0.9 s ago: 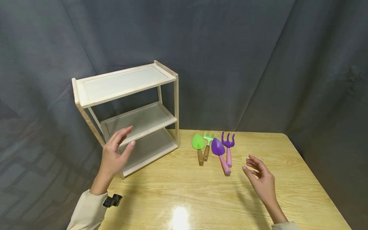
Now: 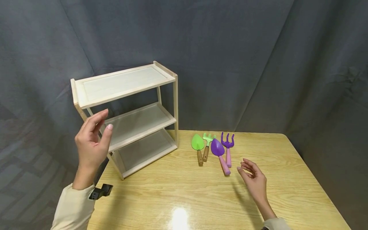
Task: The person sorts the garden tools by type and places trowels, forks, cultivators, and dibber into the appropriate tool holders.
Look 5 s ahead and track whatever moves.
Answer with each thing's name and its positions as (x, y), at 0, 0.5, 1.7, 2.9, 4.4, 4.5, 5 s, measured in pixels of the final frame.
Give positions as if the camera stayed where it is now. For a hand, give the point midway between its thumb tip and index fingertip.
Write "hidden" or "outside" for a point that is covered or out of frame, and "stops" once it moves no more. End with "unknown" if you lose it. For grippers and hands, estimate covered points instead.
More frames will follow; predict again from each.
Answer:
left hand: (108, 118) (96, 112) (70, 97) (77, 92) stops
right hand: (245, 165) (242, 167) (236, 169) (232, 173) (229, 172) (229, 172) (229, 168)

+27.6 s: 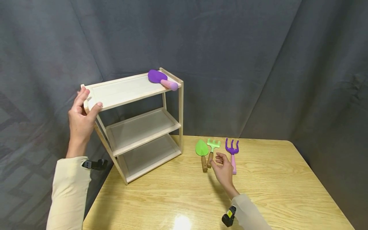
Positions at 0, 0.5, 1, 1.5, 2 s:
right hand: (216, 158) (215, 162) (212, 166) stops

